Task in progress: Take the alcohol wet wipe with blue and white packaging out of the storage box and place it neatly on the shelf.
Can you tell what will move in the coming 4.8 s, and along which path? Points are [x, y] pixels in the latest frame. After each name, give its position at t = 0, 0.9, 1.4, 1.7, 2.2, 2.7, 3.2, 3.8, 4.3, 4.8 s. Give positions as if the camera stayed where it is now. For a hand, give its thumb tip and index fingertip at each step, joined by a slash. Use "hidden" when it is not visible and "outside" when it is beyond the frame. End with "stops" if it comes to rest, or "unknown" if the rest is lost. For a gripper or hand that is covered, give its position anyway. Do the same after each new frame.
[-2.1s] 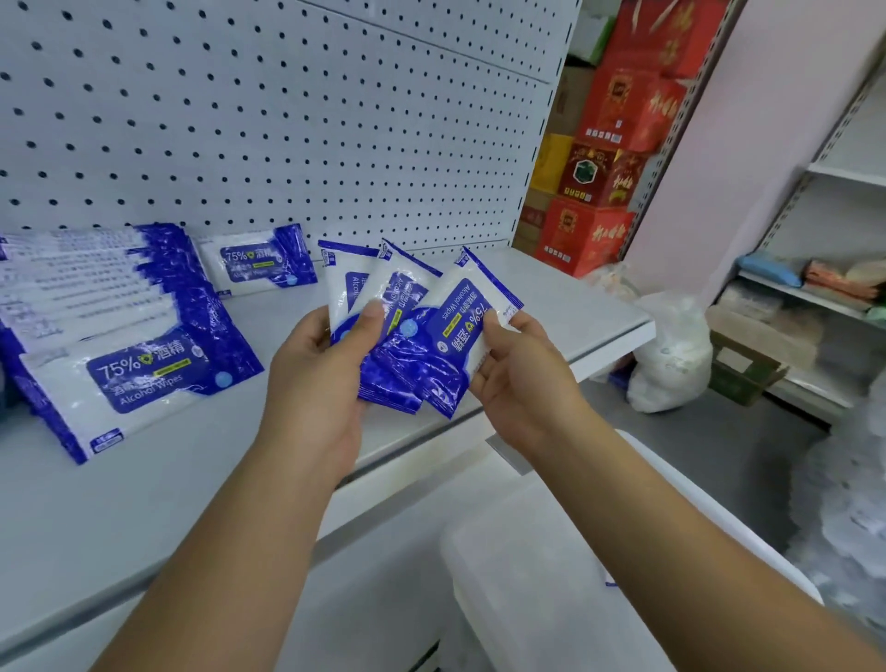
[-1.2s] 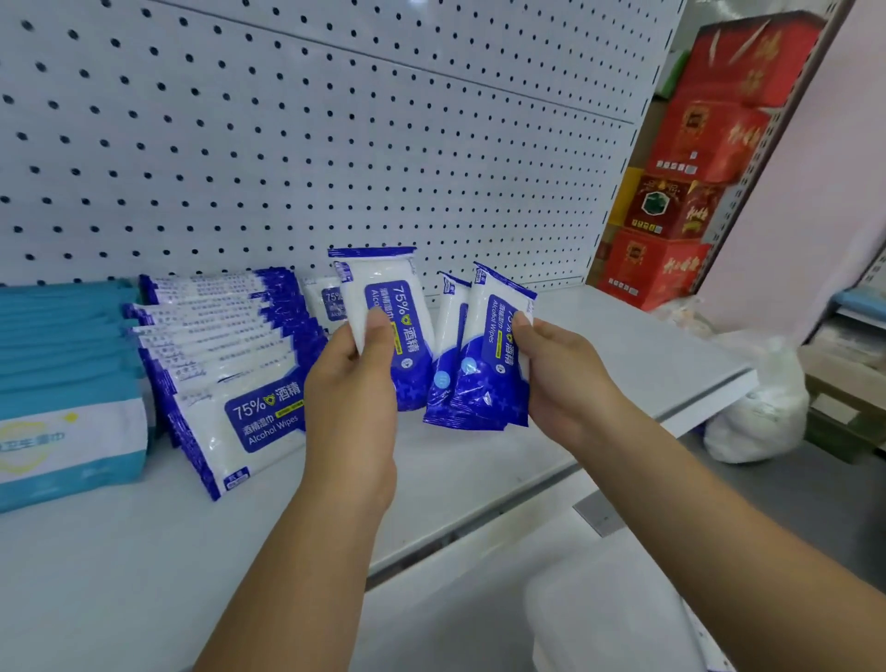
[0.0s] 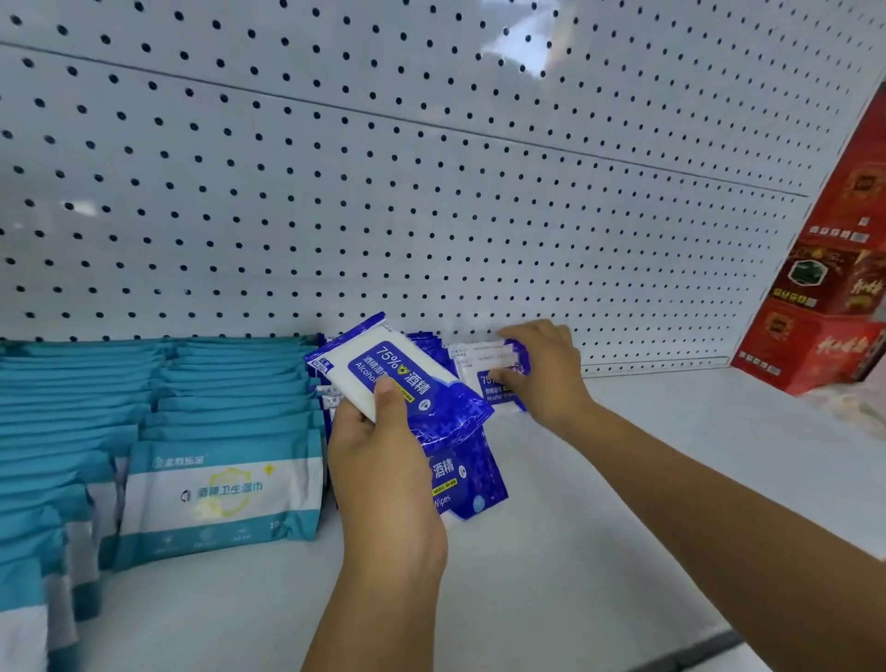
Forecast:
pair of blue and white wipe packs: [490, 371] [482, 347] [482, 347] [482, 347] [482, 347] [482, 347] [482, 347] hidden hidden hidden
blue and white wipe pack: [399, 380] [436, 379] [495, 385] [522, 374] [497, 385] [492, 371] [484, 368] stops
left hand: [389, 372]/[401, 369] [440, 380]/[437, 372] [492, 393]/[462, 370] [485, 444]/[431, 387] [489, 488]/[436, 377] [489, 483]/[441, 379] [607, 505]/[570, 434] outside outside outside
right hand: [493, 375]/[499, 334] [536, 348]/[522, 373] [544, 398]/[539, 385] [551, 363]/[555, 354] [505, 402]/[513, 355] [494, 392]/[519, 336] [653, 472]/[643, 424] outside outside outside

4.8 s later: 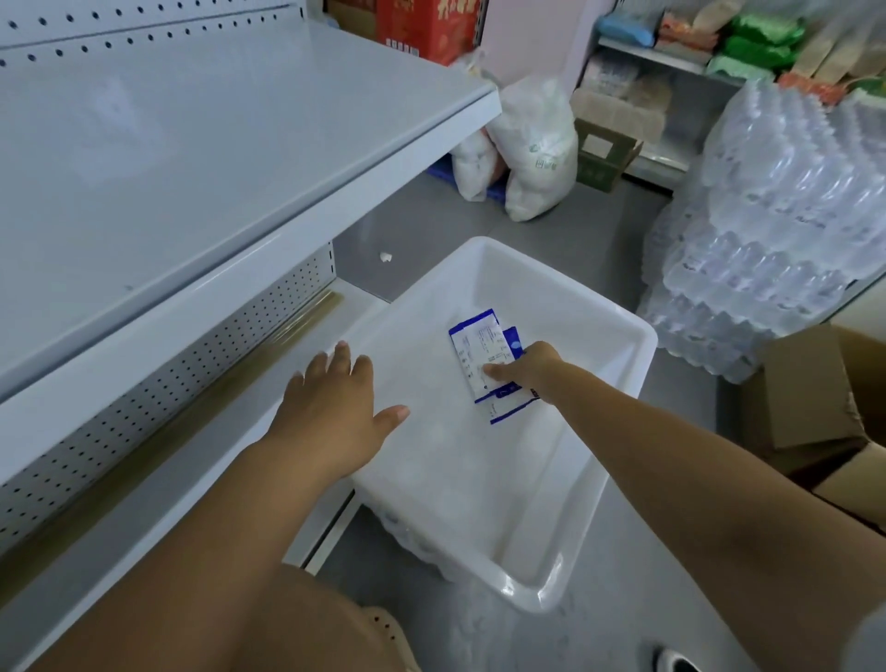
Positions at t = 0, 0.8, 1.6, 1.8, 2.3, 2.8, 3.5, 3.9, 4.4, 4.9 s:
pair of blue and white wipe packs: [491, 364] [393, 348] [351, 328] [361, 303] [331, 265] [183, 210] outside outside outside outside
left hand: [405, 401]/[363, 351] [365, 306]/[402, 336] [287, 286]/[353, 287] [287, 278]/[340, 270] [252, 256]/[309, 238] [202, 250]/[237, 208] outside outside outside outside
right hand: [480, 367]/[517, 366] [391, 369]/[402, 349] [413, 313]/[394, 303] [467, 270]/[446, 272] [454, 235]/[418, 228] [216, 201]/[302, 167] outside outside outside outside

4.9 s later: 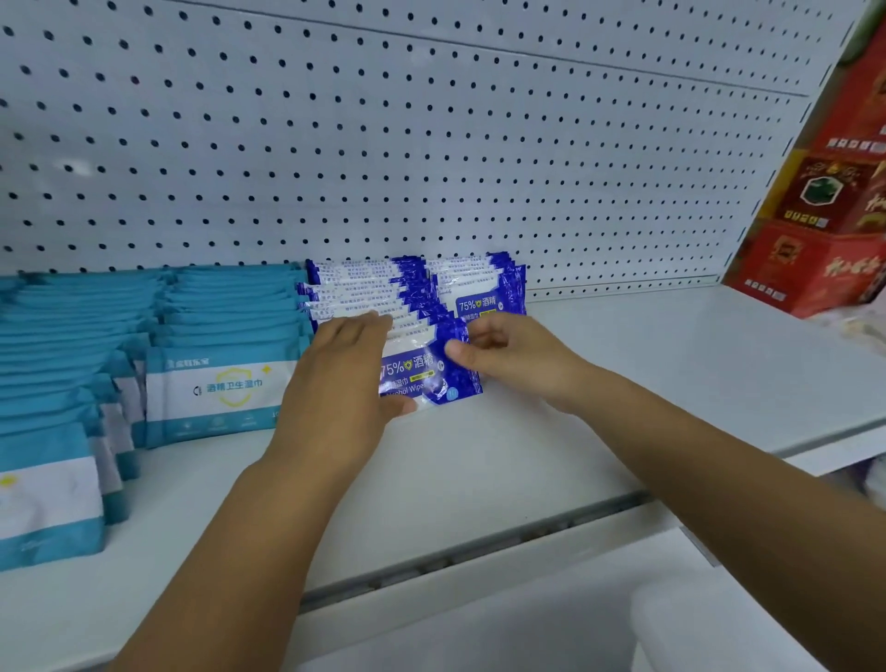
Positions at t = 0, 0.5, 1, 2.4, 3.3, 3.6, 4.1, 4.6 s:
few blue and white wipe packs: [415, 369] [465, 356] [528, 318] [508, 341] [487, 321] stops
left hand: [410, 403]/[384, 317] [420, 397]/[388, 315] [362, 396]/[374, 336] [397, 396]/[393, 341] [367, 382]/[374, 305] [376, 380]/[378, 302] [397, 358]/[386, 277] [235, 441]/[213, 334]
right hand: [446, 348]/[457, 345] [483, 348]/[488, 337] [544, 313]/[560, 307] [534, 344]/[552, 316] [487, 338]/[493, 284] [483, 336]/[486, 281] [482, 346]/[491, 277] [341, 431]/[345, 378]

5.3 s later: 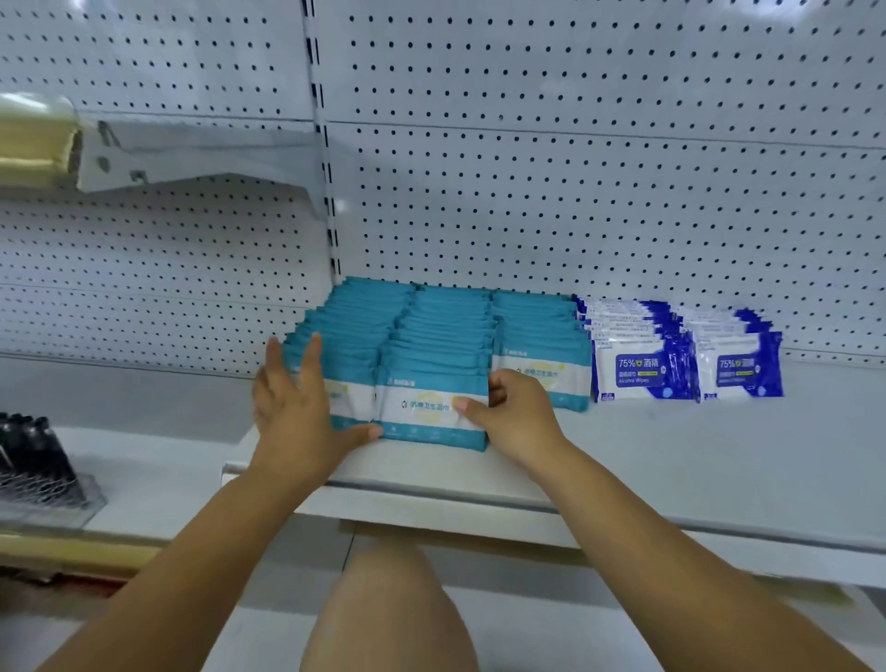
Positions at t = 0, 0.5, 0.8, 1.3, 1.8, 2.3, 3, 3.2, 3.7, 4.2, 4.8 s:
few teal wipe packs: [433, 406] [567, 395] [538, 389] [537, 387] [541, 385] hidden hidden hidden hidden hidden hidden
few teal wipe packs: [339, 396] [341, 392] [351, 393] [372, 398] [442, 409] [552, 402] [545, 389] [547, 392] [546, 388] [564, 389] [564, 389]
row of teal wipe packs: [443, 333] [443, 333] [443, 333] [443, 333] [443, 333] [443, 333] [443, 333] [443, 333] [444, 310] [444, 337] [438, 329]
row of teal wipe packs: [353, 319] [353, 319] [353, 319] [353, 319] [353, 319] [353, 319] [353, 319] [353, 319] [353, 319] [353, 319] [361, 337]
left hand: [382, 427]/[311, 332] [396, 421]/[305, 345] [414, 420]/[319, 347] [405, 423]/[341, 353] [447, 422]/[420, 365] [523, 413]/[514, 365] [532, 408]/[523, 331] [531, 401]/[528, 321] [502, 395]/[500, 305] [421, 395]/[430, 316] [342, 400]/[357, 296]
right hand: [455, 401]/[468, 393] [593, 388]/[603, 385] [563, 376]/[575, 385] [525, 408]/[564, 362] [563, 382]/[567, 385] [573, 413]/[597, 393] [565, 412]/[583, 338] [556, 417]/[570, 329] [554, 410]/[564, 315] [448, 403]/[456, 319] [397, 392]/[415, 304]

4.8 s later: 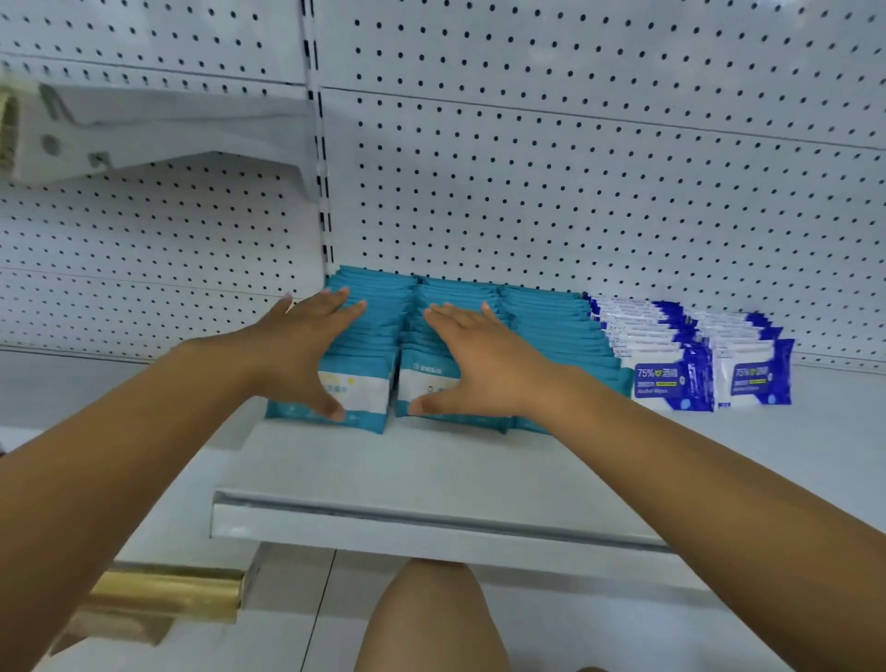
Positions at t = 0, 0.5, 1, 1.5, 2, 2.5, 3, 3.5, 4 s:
few blue and white wipe packs: [752, 374] [752, 374] [752, 374] [752, 374] [752, 374] [739, 377] [738, 369] [781, 363] [781, 363]
row of blue and white wipe packs: [651, 344] [651, 344] [651, 344] [659, 344] [653, 340] [632, 325] [632, 325] [649, 347] [647, 342]
row of teal wipe packs: [357, 333] [362, 323] [349, 310] stops
left hand: [346, 413]/[361, 294] [332, 402]/[338, 304] [432, 411]/[444, 296] [671, 400]/[648, 319] [636, 388]/[632, 309] [740, 411]/[721, 318] [720, 389]/[724, 315] [632, 401]/[630, 299] [640, 389]/[640, 313]
right hand: [410, 408]/[427, 306] [363, 398]/[375, 307] [492, 401]/[499, 294] [687, 409]/[687, 328] [663, 379]/[670, 314] [765, 405]/[756, 319] [748, 386]/[752, 319] [689, 404]/[693, 323] [671, 389]/[683, 312]

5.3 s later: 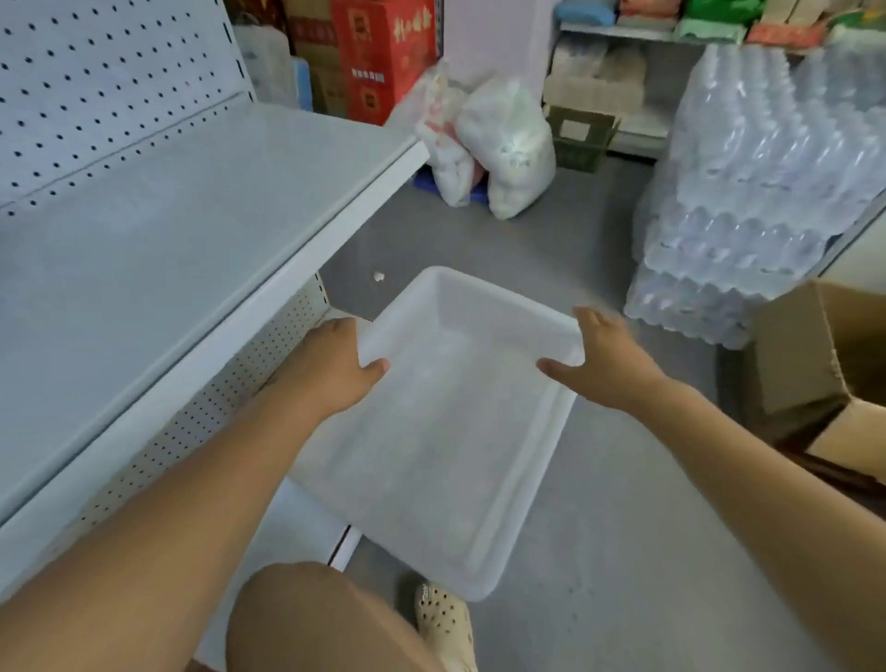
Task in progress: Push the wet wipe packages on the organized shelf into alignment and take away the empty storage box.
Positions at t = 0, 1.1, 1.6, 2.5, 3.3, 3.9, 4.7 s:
white plastic storage box: [440, 423] [625, 363] outside outside hidden hidden hidden
left hand: [390, 359]/[356, 330] [484, 166]/[447, 208] [838, 18]/[775, 63] outside unknown
right hand: [540, 359]/[578, 305] outside outside unknown

